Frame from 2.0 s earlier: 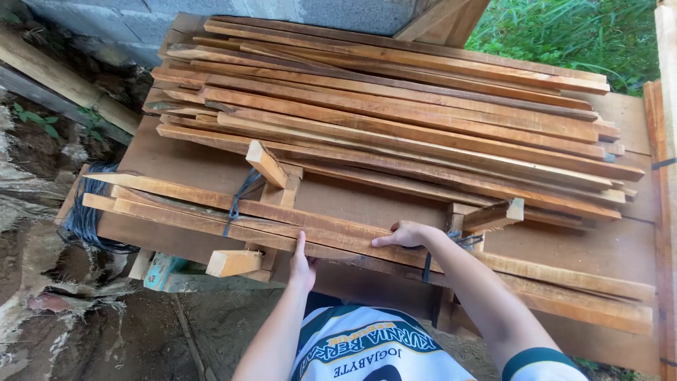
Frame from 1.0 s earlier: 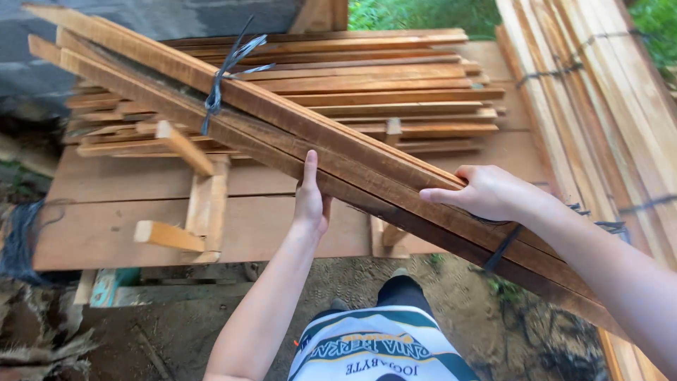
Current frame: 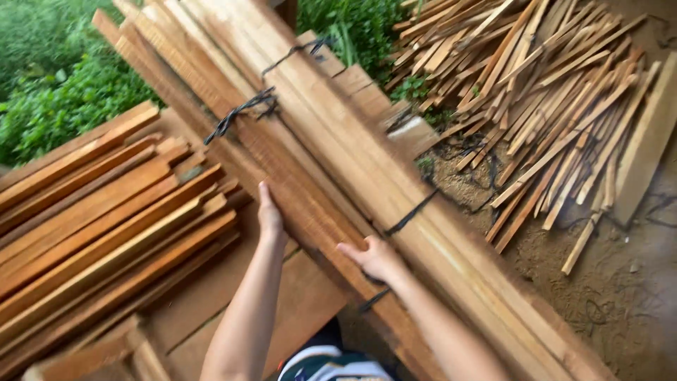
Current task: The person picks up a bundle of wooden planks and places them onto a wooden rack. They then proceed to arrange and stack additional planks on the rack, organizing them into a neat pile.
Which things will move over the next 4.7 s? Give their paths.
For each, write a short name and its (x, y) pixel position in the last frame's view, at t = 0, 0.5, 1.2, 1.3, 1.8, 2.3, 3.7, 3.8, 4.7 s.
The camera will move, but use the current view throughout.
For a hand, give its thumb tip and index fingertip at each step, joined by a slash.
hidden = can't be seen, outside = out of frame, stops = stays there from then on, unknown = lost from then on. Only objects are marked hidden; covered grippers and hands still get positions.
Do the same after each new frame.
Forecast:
tied bundle of wooden planks: (301, 206) (282, 192) (291, 202) (290, 201) (293, 218) (301, 214) (319, 208) (320, 208) (375, 122)
left hand: (262, 176)/(271, 192) (258, 146)/(244, 155) (323, 209)/(310, 221) (320, 209)/(308, 218) (334, 247)/(317, 257) (343, 236)/(319, 244) (353, 217)/(316, 206) (363, 224)/(346, 198) (292, 284)/(271, 261)
right hand: (340, 246)/(364, 247) (312, 202)/(325, 185) (351, 287)/(374, 241) (351, 287)/(374, 241) (368, 322)/(394, 276) (376, 317)/(406, 273) (350, 246)/(367, 209) (354, 258)/(374, 222) (308, 290)/(323, 249)

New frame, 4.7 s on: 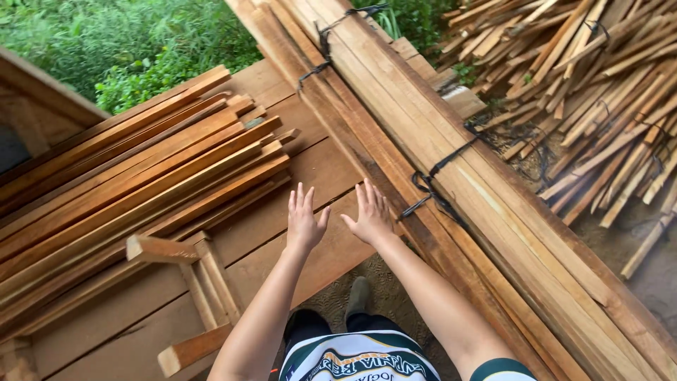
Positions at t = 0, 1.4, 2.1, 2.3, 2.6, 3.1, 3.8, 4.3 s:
brown wooden slat with a pointed end: hidden (22, 192) (22, 192) (22, 192) (22, 192) (22, 192) (59, 202) (88, 227)
light orange wooden slat: hidden (24, 204) (24, 204) (24, 204) (24, 204) (24, 204) (34, 210) (23, 236)
left hand: (329, 210)/(312, 190) (76, 335)/(70, 325) (48, 315)/(47, 304) (24, 291)/(18, 280) (17, 275)/(13, 269) (14, 236)/(3, 229) (16, 226)/(6, 220) outside
right hand: (342, 218)/(357, 185) (66, 328)/(80, 301) (52, 314)/(73, 289) (42, 286)/(56, 257) (63, 256)/(76, 229) (57, 210)/(55, 188) (73, 186)/(83, 163) (68, 210)/(69, 188)

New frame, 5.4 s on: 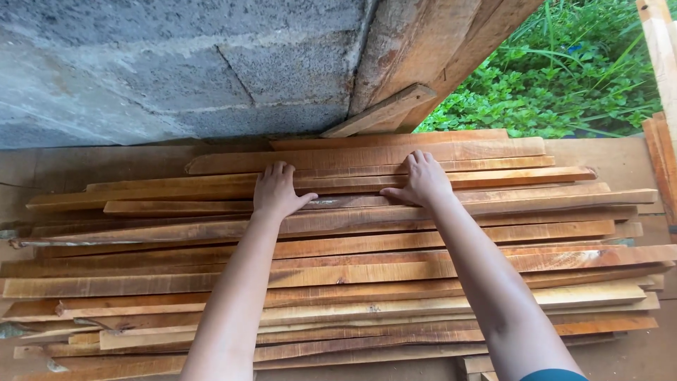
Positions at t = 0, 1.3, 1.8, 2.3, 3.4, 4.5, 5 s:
orange wooden slat with a knot at one end: (317, 185) (326, 199) (327, 202) (334, 223) (329, 287) (338, 319) outside
brown wooden slat with a pointed end: (338, 218) (338, 218) (338, 218) (338, 218) (333, 252) (335, 302) (324, 325)
light orange wooden slat: (338, 274) (338, 274) (338, 274) (338, 274) (336, 285) (349, 302) (349, 302)
left hand: (312, 196)/(292, 172) (317, 212)/(290, 193) (316, 221)/(291, 200) (321, 235)/(298, 213) (318, 316)/(305, 275) (301, 325)/(296, 317) outside
right hand: (384, 193)/(409, 166) (388, 211)/(406, 188) (381, 221)/(403, 198) (379, 238)/(404, 209) (380, 314)/(385, 272) (392, 323)/(397, 300) outside

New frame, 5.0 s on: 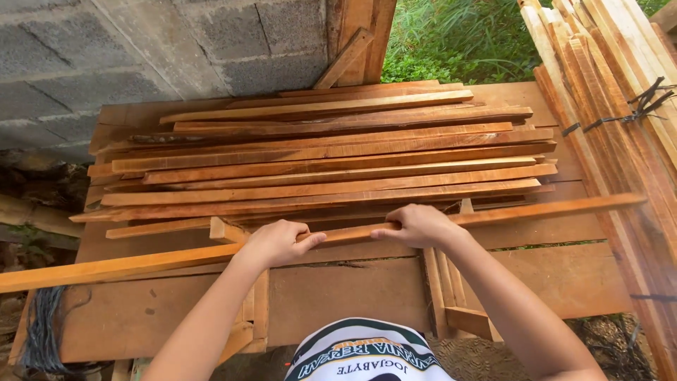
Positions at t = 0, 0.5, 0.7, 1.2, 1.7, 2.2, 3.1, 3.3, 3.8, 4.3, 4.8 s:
orange wooden slat with a knot at one end: (333, 237) (325, 248) (335, 248) (336, 272) (344, 315) (344, 310) (351, 311) (347, 314) stops
left hand: (320, 236)/(302, 250) (317, 258)/(315, 242) (319, 259)/(317, 244) (328, 274)/(319, 264) (329, 318)/(320, 302) (326, 331)/(311, 299) (324, 313)/(313, 300) (321, 317)/(310, 306) (313, 320)/(306, 311) (319, 318)/(315, 303) (326, 314)/(311, 310)
right hand: (375, 234)/(392, 229) (365, 257)/(367, 244) (366, 256)/(368, 243) (359, 277)/(371, 270) (363, 316)/(372, 302) (376, 329)/(385, 293) (394, 306)/(395, 306) (389, 310)/(386, 306) (376, 319)/(385, 310) (372, 316)/(378, 300) (367, 317)/(381, 309)

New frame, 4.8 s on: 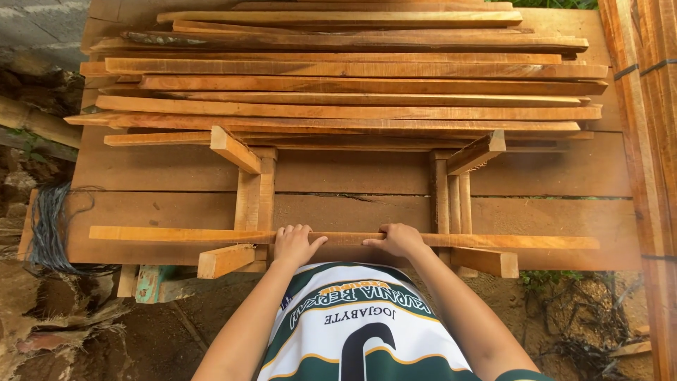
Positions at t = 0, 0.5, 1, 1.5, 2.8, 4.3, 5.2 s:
brown wooden slat with a pointed end: (328, 124) (328, 124) (328, 124) (331, 125) (334, 203) (347, 233) (348, 234)
left hand: (323, 238)/(309, 235) (320, 246)/(315, 230) (326, 242)/(317, 234) (313, 156)/(308, 132) (338, 217)/(338, 201) (336, 253)/(324, 226) (327, 259)/(322, 229)
right hand: (365, 243)/(381, 240) (367, 243)/(378, 231) (366, 243)/(378, 237) (370, 157)/(376, 129) (375, 218)/(375, 198) (364, 243)/(375, 229) (357, 261)/(362, 227)

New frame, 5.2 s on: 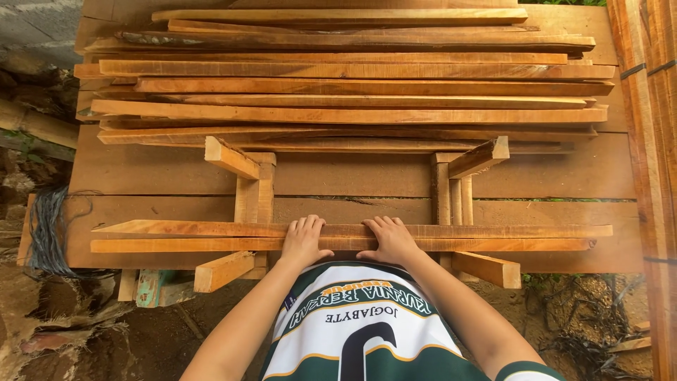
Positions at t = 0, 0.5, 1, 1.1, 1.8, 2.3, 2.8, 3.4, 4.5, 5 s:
orange wooden slat with a knot at one end: (344, 244) (343, 220) (343, 217) (343, 217) (343, 217) (343, 217) (343, 217) (343, 217) (344, 235) (342, 233)
brown wooden slat with a pointed end: (349, 231) (348, 207) (350, 204) (350, 204) (350, 204) (350, 204) (350, 204) (350, 204) (351, 221) (349, 217)
light orange wooden slat: (349, 114) (349, 114) (344, 119) (339, 122) (335, 113) (347, 146) (355, 246) stops
left hand: (328, 255)/(323, 225) (328, 229)/(325, 199) (324, 149)/(314, 128) (317, 137)/(309, 117) (298, 127)/(296, 104) (303, 164)/(303, 152) (326, 259)/(331, 243) (326, 256)/(322, 238) (331, 254)/(307, 214) (332, 250)/(307, 216)
right hand: (359, 257)/(363, 223) (366, 232)/(365, 201) (379, 146)/(394, 124) (381, 136)/(394, 113) (398, 130)/(405, 113) (391, 153)/(392, 132) (384, 250)/(397, 245) (373, 256)/(384, 239) (354, 229)/(364, 216) (350, 229)/(364, 215)

